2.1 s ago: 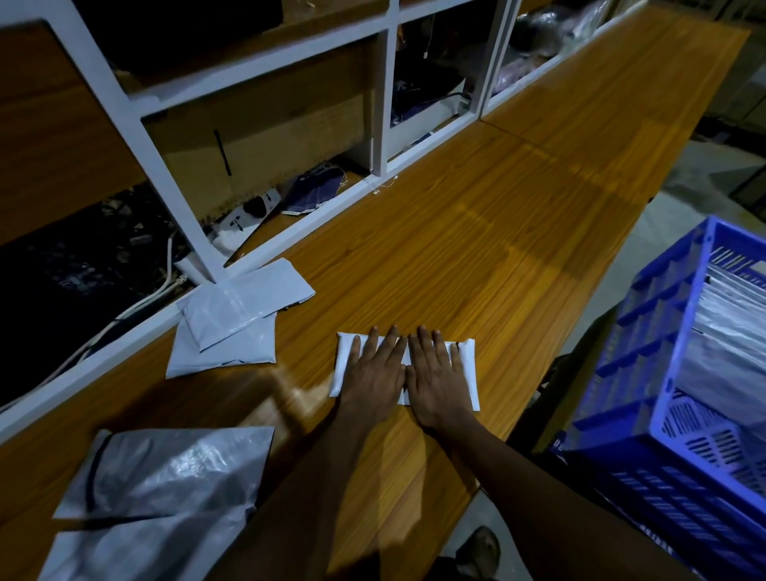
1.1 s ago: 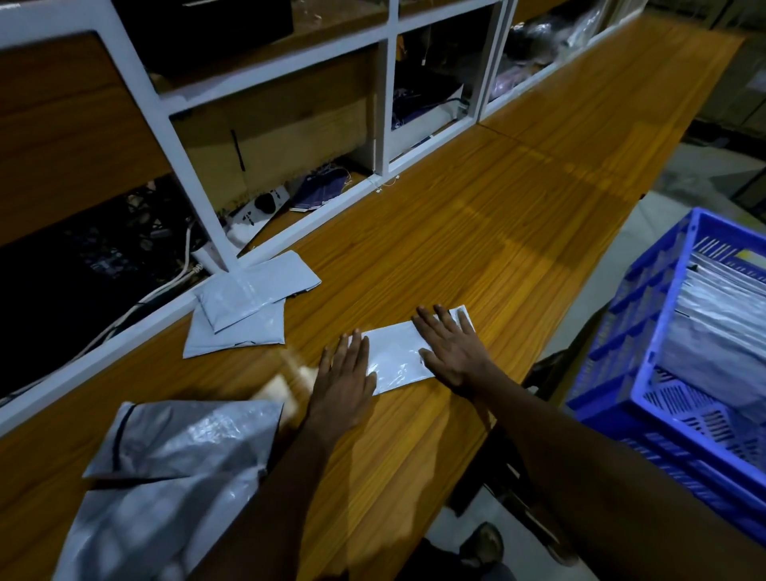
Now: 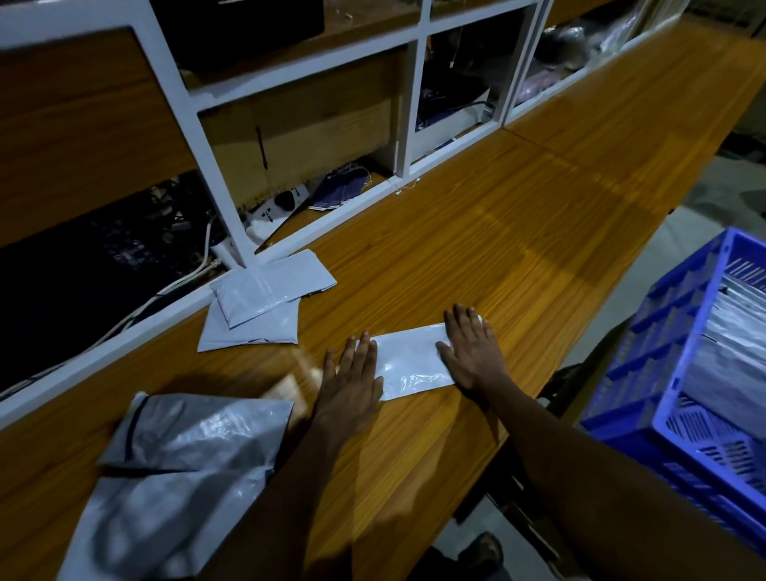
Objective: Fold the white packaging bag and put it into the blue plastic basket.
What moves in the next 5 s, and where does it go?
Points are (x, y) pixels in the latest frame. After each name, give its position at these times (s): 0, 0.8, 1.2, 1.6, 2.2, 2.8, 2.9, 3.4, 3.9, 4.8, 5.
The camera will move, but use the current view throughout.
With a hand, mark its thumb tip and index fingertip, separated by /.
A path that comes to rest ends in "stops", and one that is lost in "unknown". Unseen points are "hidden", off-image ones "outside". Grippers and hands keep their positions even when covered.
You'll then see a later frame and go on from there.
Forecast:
white packaging bag with black stripe: (414, 361) (432, 362) (432, 360) stops
left hand: (376, 381)/(366, 348) (423, 361)/(431, 331) (431, 346)/(410, 332) (407, 335)/(386, 311) (431, 361)/(433, 340) (411, 356)/(399, 333) (407, 357)/(399, 326) (406, 382)/(412, 354) (425, 368)/(414, 332) (433, 351)/(433, 321) (428, 362)/(419, 345)
right hand: (441, 340)/(452, 309) (423, 370)/(436, 339) (440, 353)/(463, 338) (456, 351)/(481, 334) (429, 352)/(433, 335) (465, 359)/(476, 331) (468, 356)/(479, 332) (427, 361)/(432, 343) (430, 361)/(440, 332) (433, 366)/(444, 342) (440, 360)/(452, 337)

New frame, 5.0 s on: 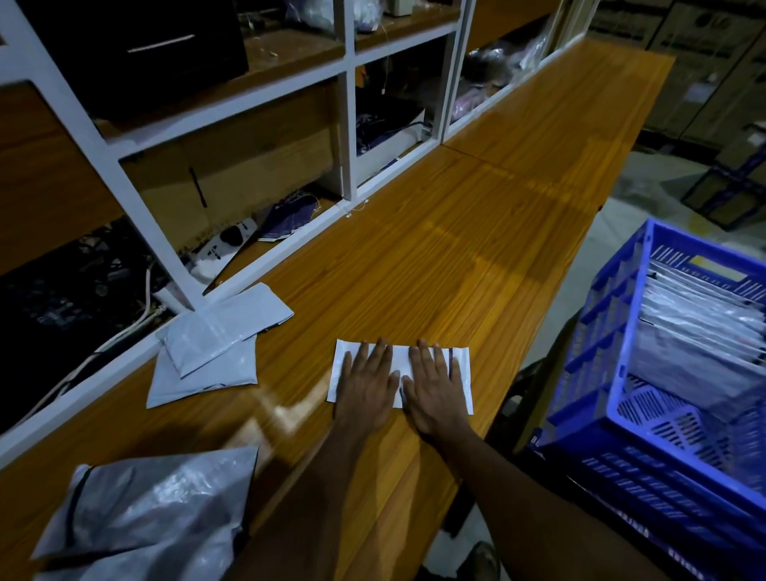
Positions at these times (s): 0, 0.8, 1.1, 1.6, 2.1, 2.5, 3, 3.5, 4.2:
white packaging bag with black stripe: (400, 375) (400, 375) (400, 377) (398, 376) (398, 374) (412, 368) (501, 299) (712, 332) (670, 368)
left hand: (394, 382)/(385, 366) (398, 386)/(395, 372) (378, 397)/(367, 362) (377, 370)/(365, 352) (387, 350)/(387, 337) (379, 347)/(383, 336) (494, 252)/(477, 261) (740, 281)/(706, 287) (683, 346)/(670, 344)
right hand: (406, 379)/(415, 354) (399, 391)/(403, 359) (428, 384)/(442, 358) (419, 367)/(427, 342) (430, 360)/(435, 344) (425, 341)/(433, 330) (536, 256)/(522, 271) outside/(764, 324) (695, 392)/(713, 355)

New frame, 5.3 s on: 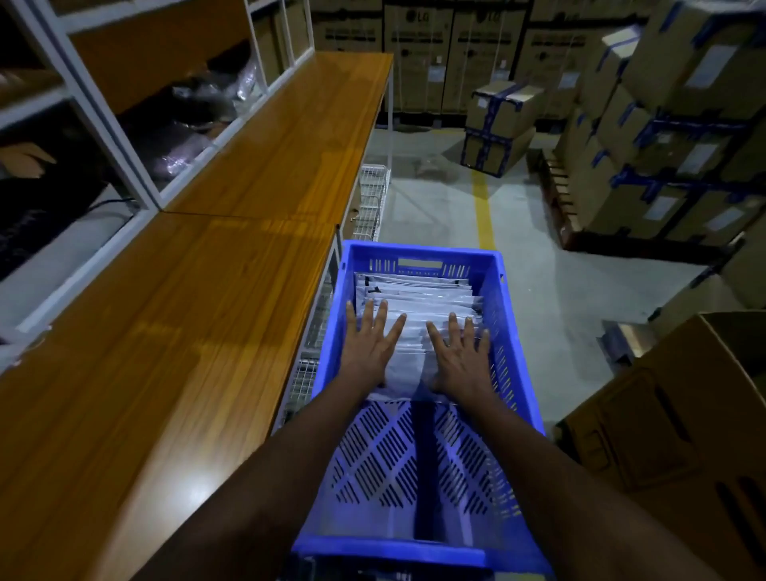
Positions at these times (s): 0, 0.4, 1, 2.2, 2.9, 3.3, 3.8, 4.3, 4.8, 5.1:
white packaging bag with black stripe: (413, 369) (406, 390) stops
left hand: (386, 376)/(400, 307) (257, 388)/(254, 360) outside outside outside outside outside/(83, 560) outside/(66, 554) outside/(69, 564) outside
right hand: (427, 378)/(433, 320) (282, 378)/(291, 351) outside outside/(37, 563) outside/(108, 548) outside/(85, 570) outside/(96, 533) outside/(95, 536) outside/(98, 532) outside/(122, 534)

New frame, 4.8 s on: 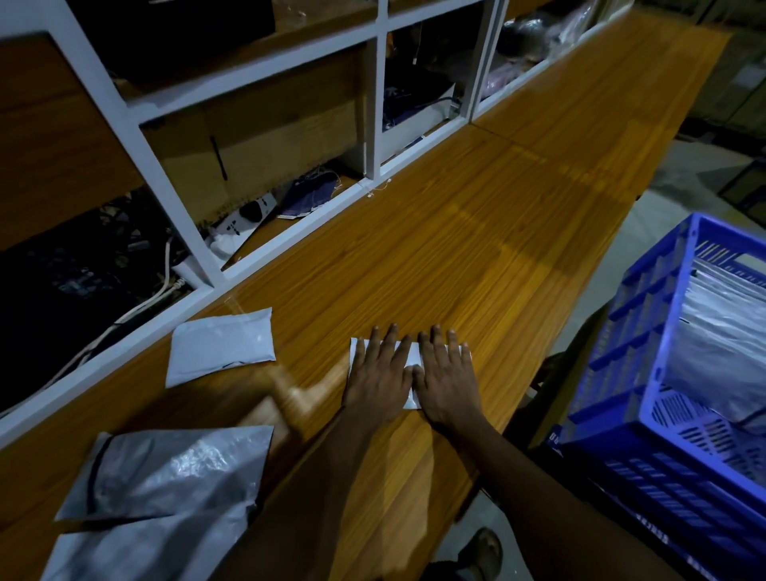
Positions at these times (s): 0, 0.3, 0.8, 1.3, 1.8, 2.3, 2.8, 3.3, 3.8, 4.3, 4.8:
left hand: (411, 369)/(401, 343) (388, 376)/(374, 348) (384, 382)/(372, 355) (418, 381)/(412, 361) (411, 380)/(409, 355) (393, 373)/(382, 349) (375, 374)/(361, 344) (410, 385)/(404, 353) (402, 374)/(389, 351) (396, 400)/(380, 337) (405, 381)/(397, 351)
right hand: (416, 362)/(428, 334) (425, 375)/(444, 346) (428, 376)/(438, 360) (417, 379)/(425, 356) (421, 381)/(428, 354) (425, 372)/(441, 346) (443, 376)/(456, 344) (407, 370)/(413, 348) (414, 368)/(428, 339) (424, 406)/(446, 343) (404, 387)/(411, 343)

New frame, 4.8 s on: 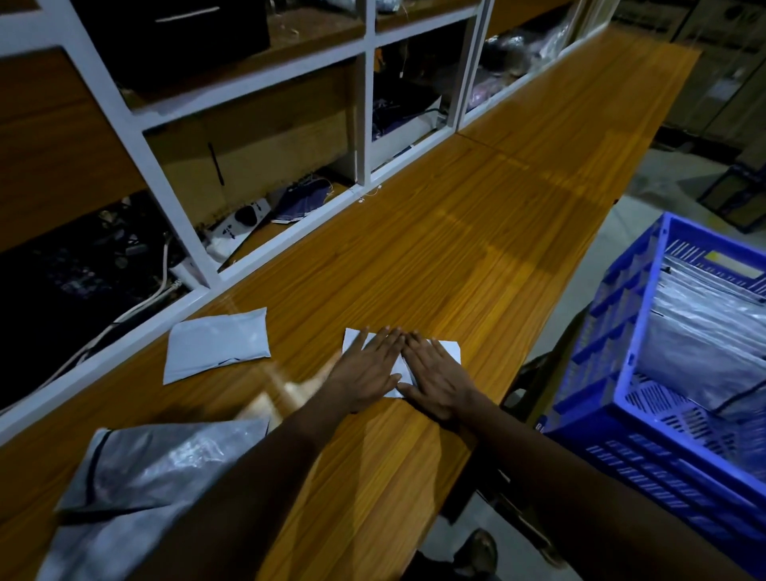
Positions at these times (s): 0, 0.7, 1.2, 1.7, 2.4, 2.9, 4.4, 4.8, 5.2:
white packaging bag: (401, 365) (401, 367) (400, 367) (400, 367) (404, 370) (404, 377) (717, 347) (688, 364) (681, 362)
left hand: (396, 374)/(389, 348) (380, 389)/(371, 331) (406, 366)/(400, 333) (378, 351)/(361, 326) (388, 334)/(386, 334) (390, 343)/(396, 334) (706, 315)/(699, 316) (697, 344)/(688, 339) (651, 362)/(693, 309)
right hand: (394, 380)/(402, 338) (433, 390)/(444, 339) (393, 370)/(406, 343) (424, 357)/(442, 332) (424, 341)/(429, 329) (433, 350)/(432, 333) (756, 331)/(745, 343) (686, 384)/(716, 337) (686, 378)/(736, 327)

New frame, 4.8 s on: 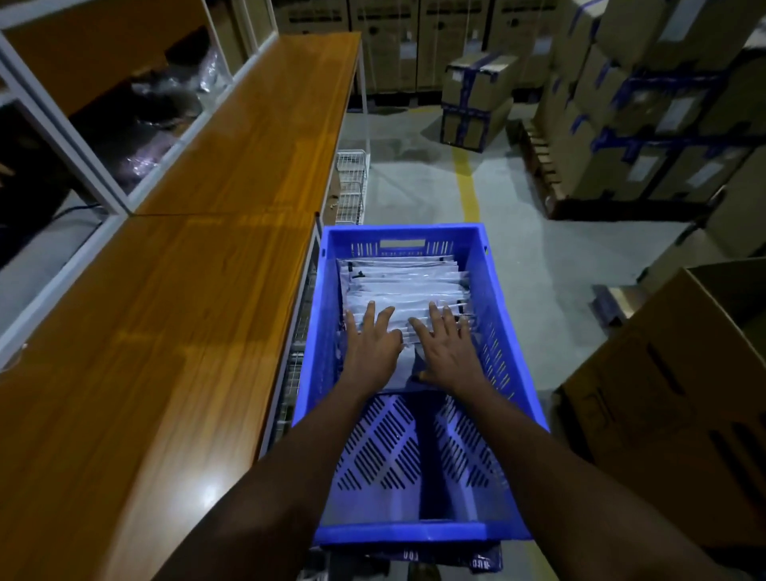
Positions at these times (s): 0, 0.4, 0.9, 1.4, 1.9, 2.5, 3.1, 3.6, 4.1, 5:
left hand: (398, 344)/(395, 339) (385, 375)/(386, 308) (383, 363)/(379, 294) (372, 358)/(361, 309) (85, 572)/(57, 540) outside outside outside outside outside
right hand: (416, 380)/(416, 321) (418, 369)/(424, 303) (415, 357)/(421, 294) (407, 370)/(411, 326) (98, 546)/(132, 490) outside outside outside outside outside

